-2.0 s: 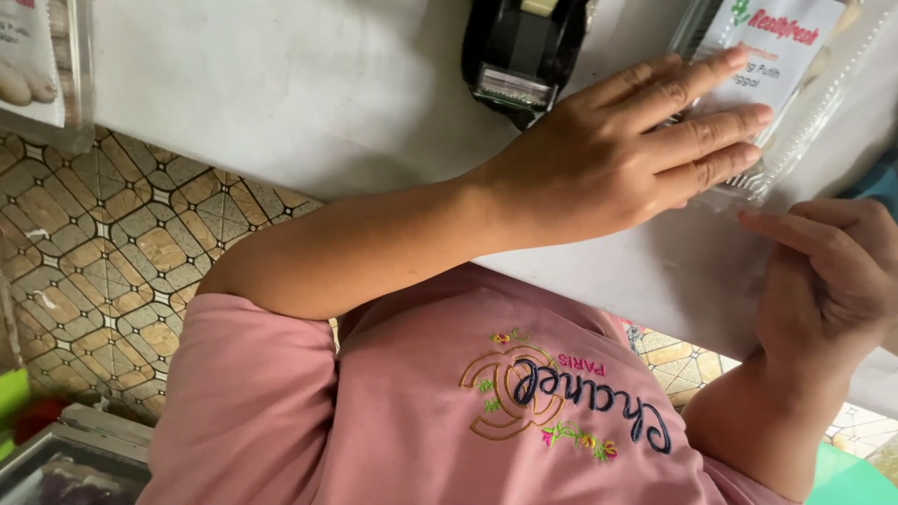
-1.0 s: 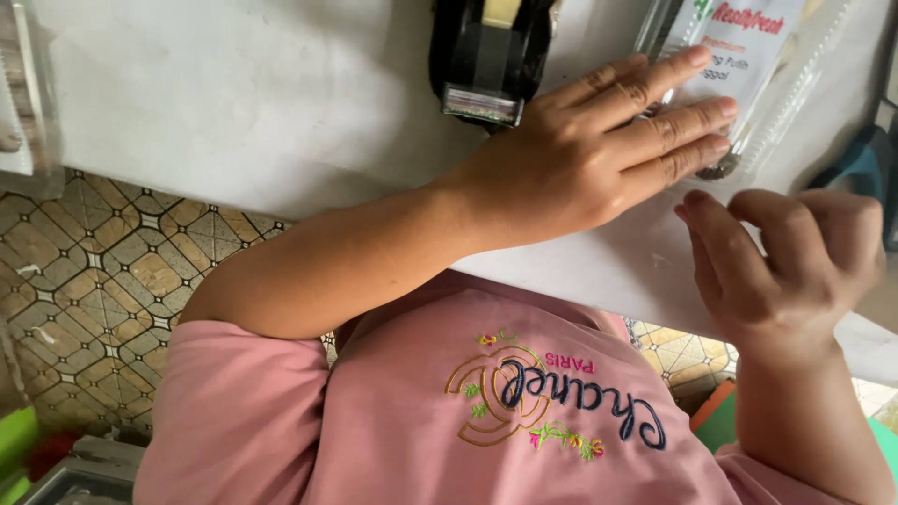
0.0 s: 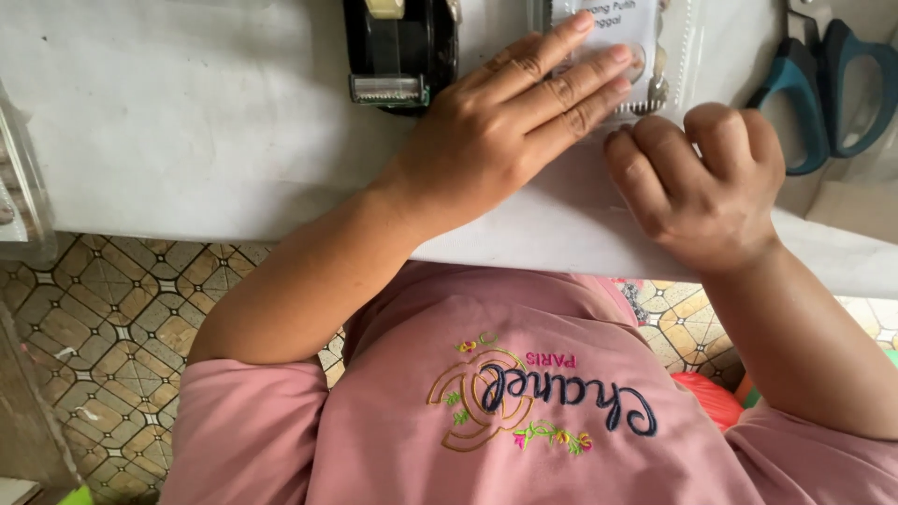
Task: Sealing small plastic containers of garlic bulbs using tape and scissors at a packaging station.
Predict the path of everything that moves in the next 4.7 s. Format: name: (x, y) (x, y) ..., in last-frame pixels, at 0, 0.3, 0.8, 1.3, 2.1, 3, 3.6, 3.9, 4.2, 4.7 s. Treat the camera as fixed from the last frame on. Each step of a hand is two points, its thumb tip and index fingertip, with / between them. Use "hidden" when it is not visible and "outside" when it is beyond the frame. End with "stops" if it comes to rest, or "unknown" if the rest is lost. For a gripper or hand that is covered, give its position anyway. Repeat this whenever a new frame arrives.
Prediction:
clear labeled garlic container: (612, 31) (621, 27) (645, 35) outside (622, 75) (614, 73) (611, 68) (610, 66) (606, 65) (564, 93)
blue-handled scissors: (814, 59) (814, 59) (786, 72) (706, 297) (673, 281) (660, 269) (656, 250) (653, 249) (667, 252) (681, 318)
left hand: (582, 109)/(630, 80) (570, 117)/(644, 86) (603, 164)/(624, 117) (691, 112)/(742, 61) (679, 122)/(677, 54) (677, 130)/(671, 58) (671, 131)/(671, 57) (669, 130)/(670, 59) (672, 132)/(681, 43) (532, 225)/(529, 217)
right hand: (631, 129)/(630, 143) (773, 120)/(773, 116) (780, 117)/(842, 51) (712, 369)/(688, 277) (715, 319)/(648, 284) (691, 308)/(639, 275) (678, 289)/(636, 243) (670, 289)/(634, 241) (683, 292)/(655, 246) (694, 370)/(668, 293)

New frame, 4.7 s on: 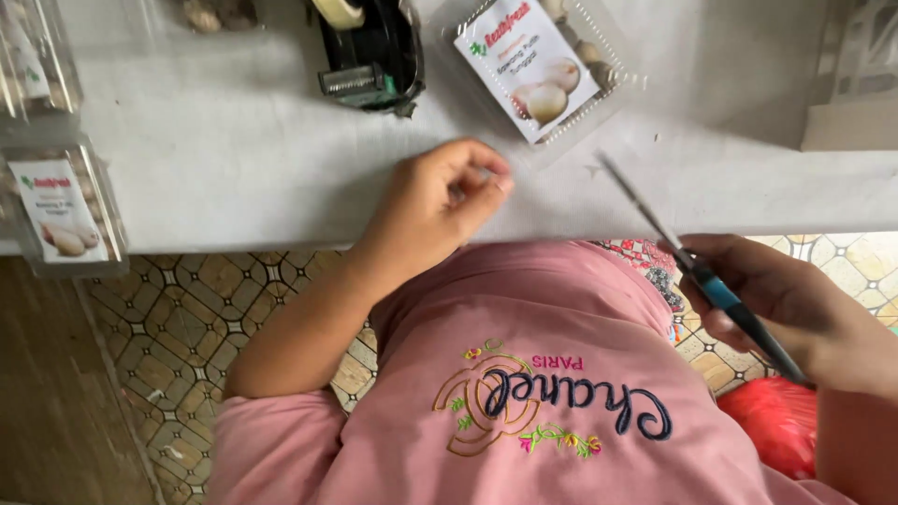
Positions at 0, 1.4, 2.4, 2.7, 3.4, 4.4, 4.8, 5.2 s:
blue-handled scissors: (699, 274) (604, 254) (578, 250) (576, 254) (699, 121) (710, 116) stops
left hand: (508, 182)/(508, 178) (462, 173)/(464, 180) (461, 178)/(459, 188) (471, 195)/(457, 175) (463, 175)/(458, 187) (437, 176)/(436, 182) (388, 155)/(386, 170) (437, 186)/(429, 193)
right hand: (713, 319)/(676, 247) (625, 287)/(583, 249) (602, 285)/(569, 236) (601, 290)/(572, 241) (697, 164)/(728, 109) (520, 152)/(474, 111) (536, 154)/(487, 119) (512, 164)/(487, 120)

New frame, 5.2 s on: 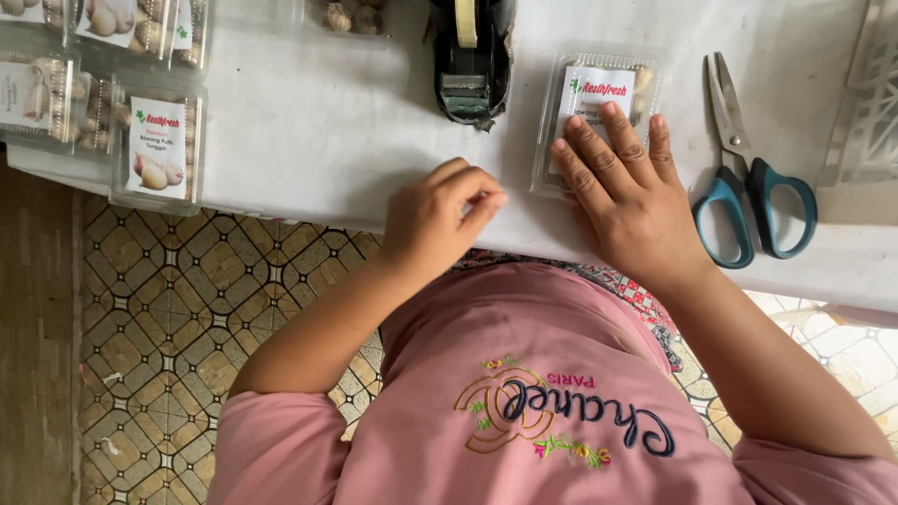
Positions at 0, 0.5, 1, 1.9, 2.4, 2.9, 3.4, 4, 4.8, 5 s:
left hand: (499, 192)/(489, 197) (520, 199)/(519, 198) (518, 202)/(525, 195) (521, 227)/(530, 193) (470, 242)/(460, 254) (441, 242)/(456, 247) (460, 245)/(471, 247) (534, 200)/(545, 168) (569, 267)/(553, 266) (579, 278)/(562, 277)
right hand: (566, 185)/(555, 143) (567, 183)/(553, 142) (567, 180)/(556, 142) (555, 206)/(560, 140) (602, 102)/(627, 25) (707, 39)/(689, 40) (678, 48)/(681, 45) (669, 49)/(648, 65) (564, 279)/(565, 262) (564, 284)/(558, 286)

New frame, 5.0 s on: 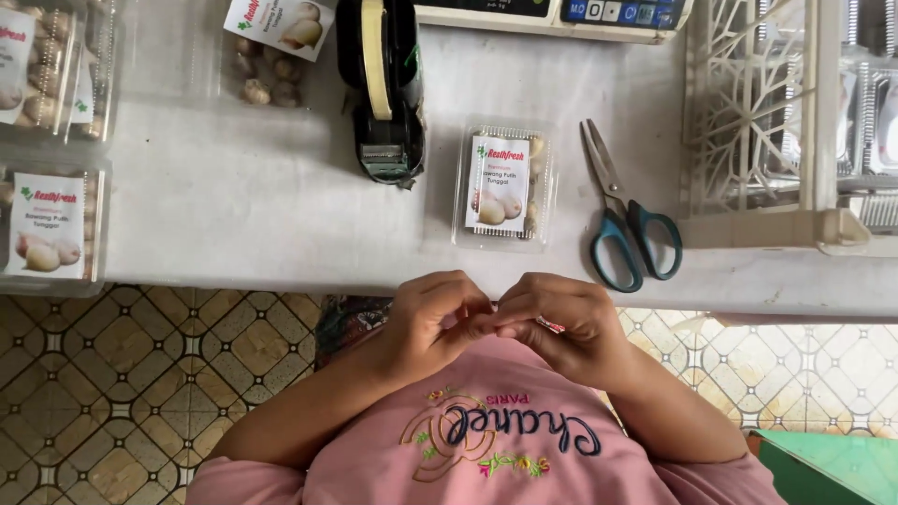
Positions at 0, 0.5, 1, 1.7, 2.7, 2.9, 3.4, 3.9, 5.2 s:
clear labeled garlic container: (504, 184) (504, 184) (504, 184) (507, 183) outside outside outside outside outside
left hand: (503, 320)/(490, 320) (496, 334)/(476, 334) (502, 367)/(488, 333) (484, 220)/(450, 206) outside outside outside (118, 242)/(9, 204) (476, 278)/(478, 273)
right hand: (491, 327)/(486, 329) (499, 326)/(496, 335) (519, 319)/(515, 332) (557, 251)/(574, 201) (446, 255)/(439, 244) (423, 243)/(417, 241) (426, 233)/(424, 240) (429, 232)/(442, 237) outside

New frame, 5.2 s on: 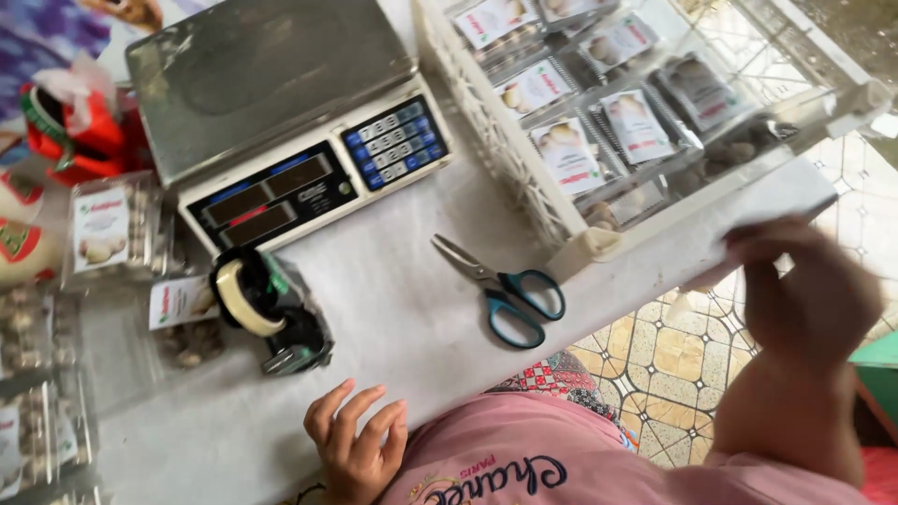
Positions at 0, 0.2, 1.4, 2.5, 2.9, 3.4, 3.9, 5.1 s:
clear labeled garlic container: hidden hidden (573, 117) (432, 261) (418, 296) (417, 306) (418, 282) (418, 282)
left hand: (397, 415)/(400, 408) (415, 399)/(414, 397) (411, 381)/(415, 377) (386, 402)/(388, 389) (397, 394)/(376, 365) (422, 382)/(376, 350) (276, 396)/(243, 381) (310, 371)/(281, 353)
right hand: (742, 234)/(730, 251) (725, 89)/(742, 67) (561, 71)/(588, 54) (451, 248)/(433, 251) (435, 305)/(436, 296) (459, 328)/(454, 319) (398, 315)/(421, 322) (331, 301)/(342, 311)

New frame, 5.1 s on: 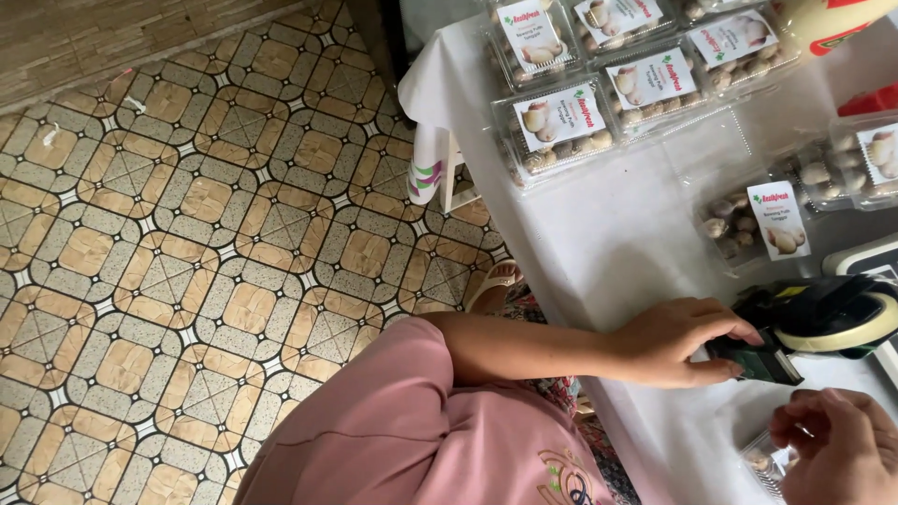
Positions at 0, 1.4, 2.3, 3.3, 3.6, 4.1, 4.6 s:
clear labeled garlic container: (772, 460) (772, 460) (772, 460) (772, 460) (772, 460) (743, 485) (736, 487)
strip of clear tape: hidden (792, 357) (741, 409) (694, 406) (779, 493) outside outside
left hand: (733, 370)/(756, 341) (756, 368)/(768, 347) (759, 369)/(762, 347) (747, 384)/(746, 382) (865, 493)/(864, 501) outside/(849, 500) (809, 487)/(804, 465)
right hand: (818, 395)/(810, 410) (798, 354)/(782, 358) (703, 439)/(686, 439) (650, 433)/(643, 429) (694, 502)/(693, 493) outside outside

